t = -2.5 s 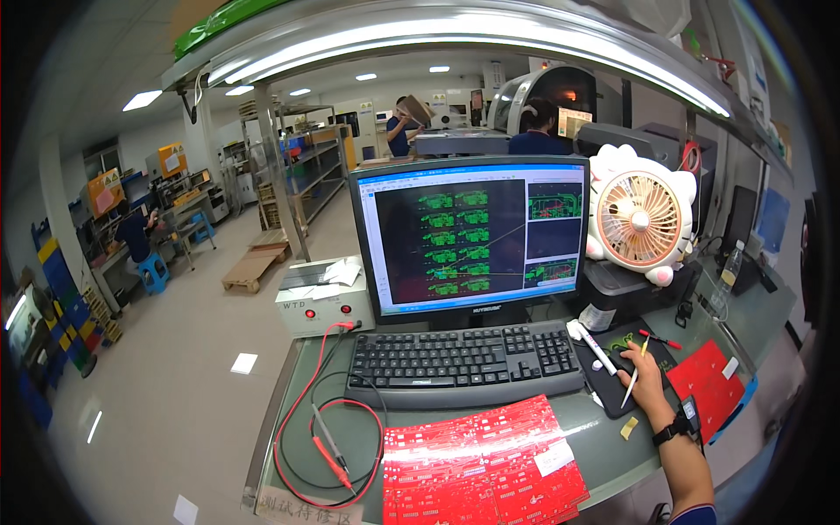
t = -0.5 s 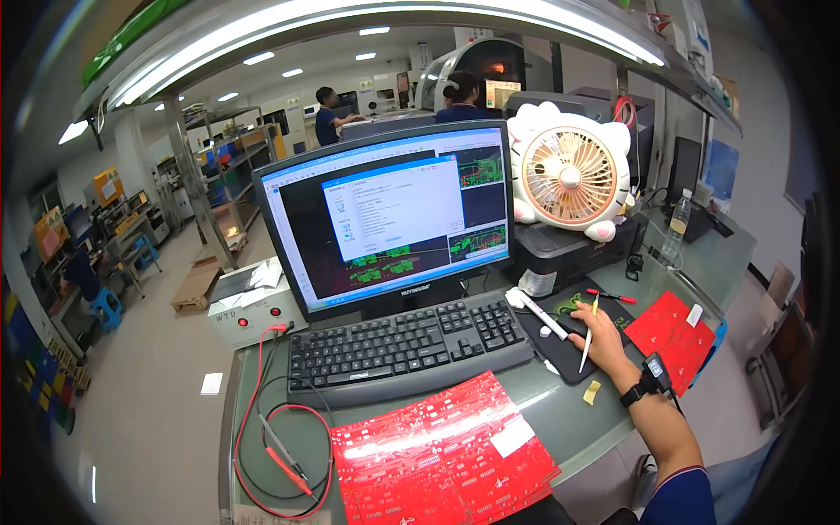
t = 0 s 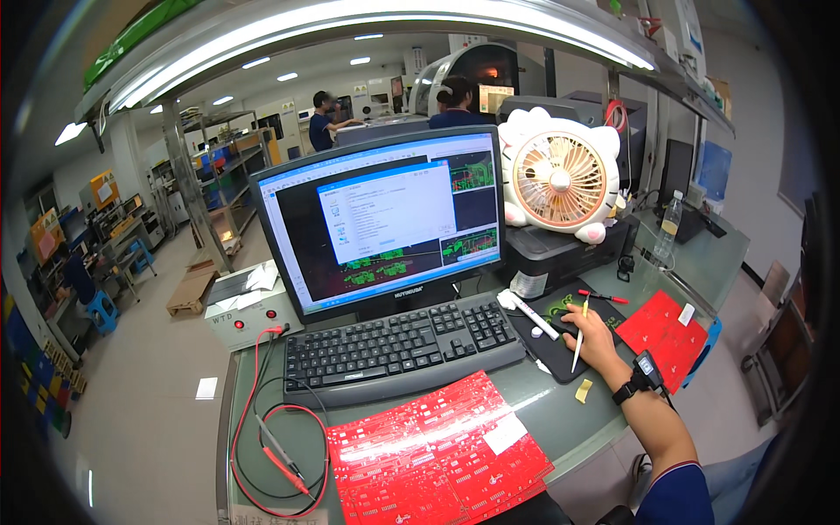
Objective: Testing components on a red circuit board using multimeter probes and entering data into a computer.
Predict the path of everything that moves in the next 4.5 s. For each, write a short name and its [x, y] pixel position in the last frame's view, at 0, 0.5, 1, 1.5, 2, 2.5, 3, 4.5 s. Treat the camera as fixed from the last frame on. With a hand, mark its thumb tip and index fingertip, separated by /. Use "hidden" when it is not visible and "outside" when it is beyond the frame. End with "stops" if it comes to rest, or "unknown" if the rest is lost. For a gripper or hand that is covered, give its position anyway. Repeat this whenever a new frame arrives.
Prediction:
white pen-shaped tool: [580, 333] [579, 334] [578, 335] [577, 336] [587, 330] [611, 299] hidden [595, 334]
right hand: [566, 338]/[567, 321] [566, 339]/[567, 320] [565, 338]/[567, 318] [567, 338]/[568, 320] [583, 330]/[579, 305] [602, 296]/[600, 275] [605, 311]/[604, 290] [583, 337]/[591, 308]

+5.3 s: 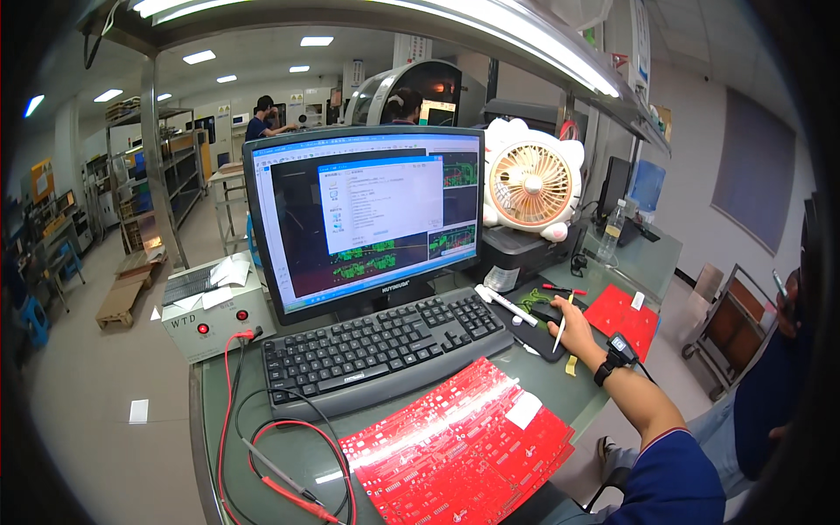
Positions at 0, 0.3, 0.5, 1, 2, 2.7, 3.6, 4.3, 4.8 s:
white pen-shaped tool: [562, 323] [563, 323] [562, 323] [558, 324] [557, 324] [556, 325] [557, 324] [573, 304] hidden
right hand: [550, 327]/[556, 300] [551, 327]/[557, 300] [550, 327]/[556, 299] [548, 328]/[550, 307] [545, 328]/[546, 307] [546, 328]/[546, 307] [547, 328]/[548, 303] [563, 298]/[561, 278] [583, 279]/[583, 265]

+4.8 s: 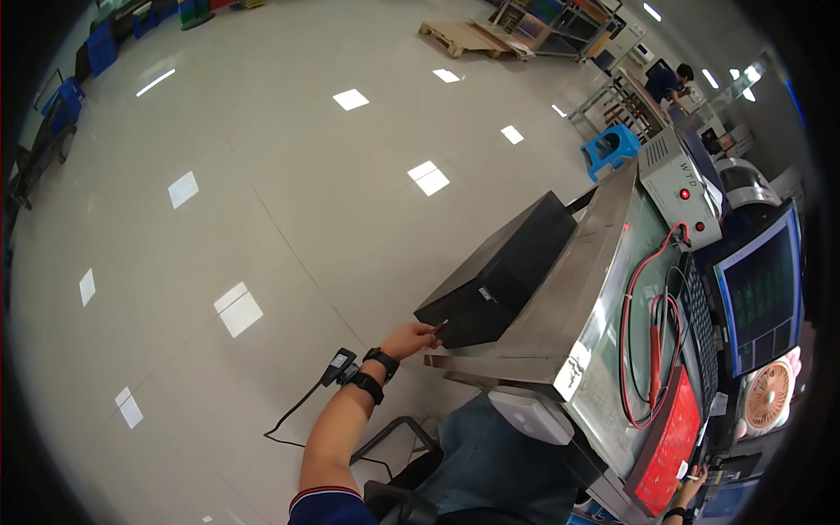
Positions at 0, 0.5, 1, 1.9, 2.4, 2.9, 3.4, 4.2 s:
white pen-shaped tool: hidden hidden hidden hidden [676, 480] [681, 474] [689, 455] [686, 457]
small red USB drive: [440, 327] hidden hidden [465, 325] hidden hidden hidden hidden
left hand: [435, 334]/[439, 335] [470, 337]/[470, 343] [469, 335]/[467, 342] [472, 331]/[469, 336] [434, 313]/[431, 318] [367, 314]/[359, 318] [377, 394]/[386, 380] [497, 470]/[507, 447]
right hand: [699, 466]/[707, 462] [695, 473]/[704, 467] [695, 470]/[702, 467] [693, 470]/[701, 467] [678, 469]/[689, 469] [686, 463]/[695, 466] [690, 446]/[702, 444] [684, 451]/[700, 444]

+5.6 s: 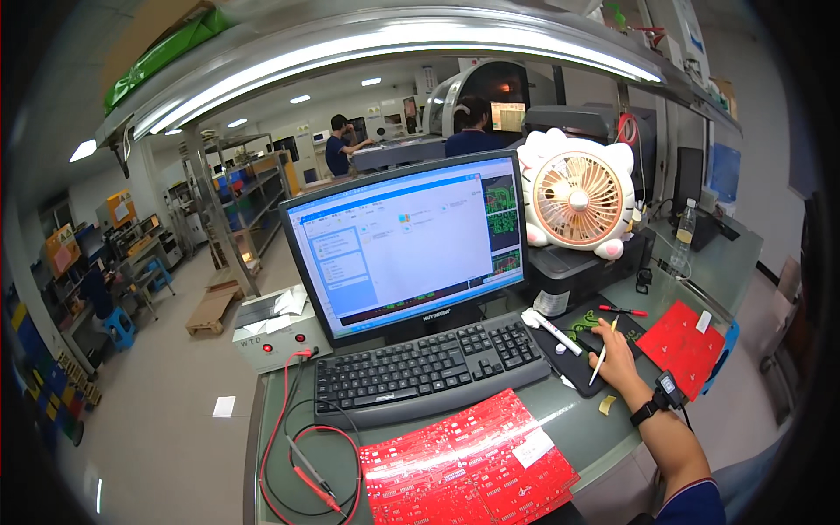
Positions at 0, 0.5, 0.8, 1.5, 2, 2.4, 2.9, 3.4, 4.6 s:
right hand: [592, 359]/[597, 331] [591, 358]/[596, 330] [591, 358]/[596, 332] [590, 357]/[596, 331] [591, 356]/[596, 331] [589, 355]/[595, 332] [590, 355]/[595, 331] [585, 350]/[593, 326] [582, 344]/[589, 321]

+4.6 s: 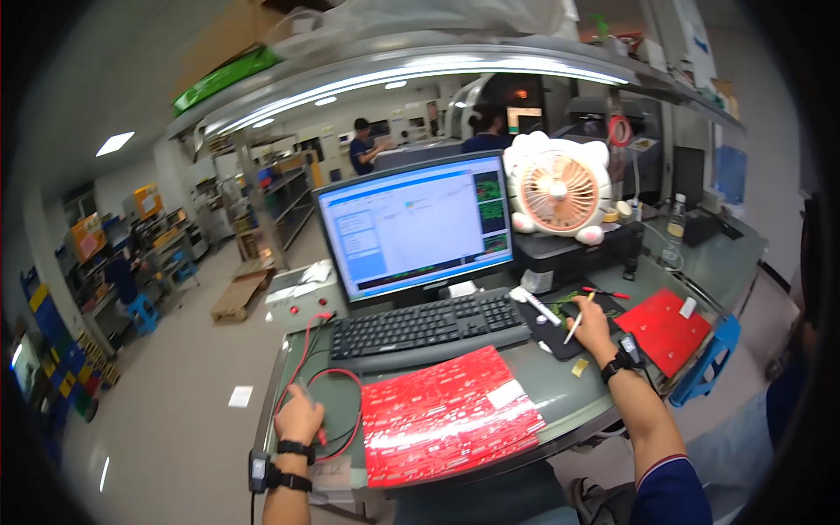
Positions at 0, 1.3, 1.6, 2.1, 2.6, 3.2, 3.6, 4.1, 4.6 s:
red and black multimeter probes: [312, 423] [297, 369] [296, 374] [297, 373] [304, 373] stops
left hand: [317, 403]/[293, 393] [281, 348]/[293, 349] [282, 349]/[292, 351] [282, 349]/[293, 344] [287, 349]/[305, 351] [286, 349]/[305, 351] [287, 349]/[306, 353] [286, 349]/[308, 352] [291, 348]/[318, 349]

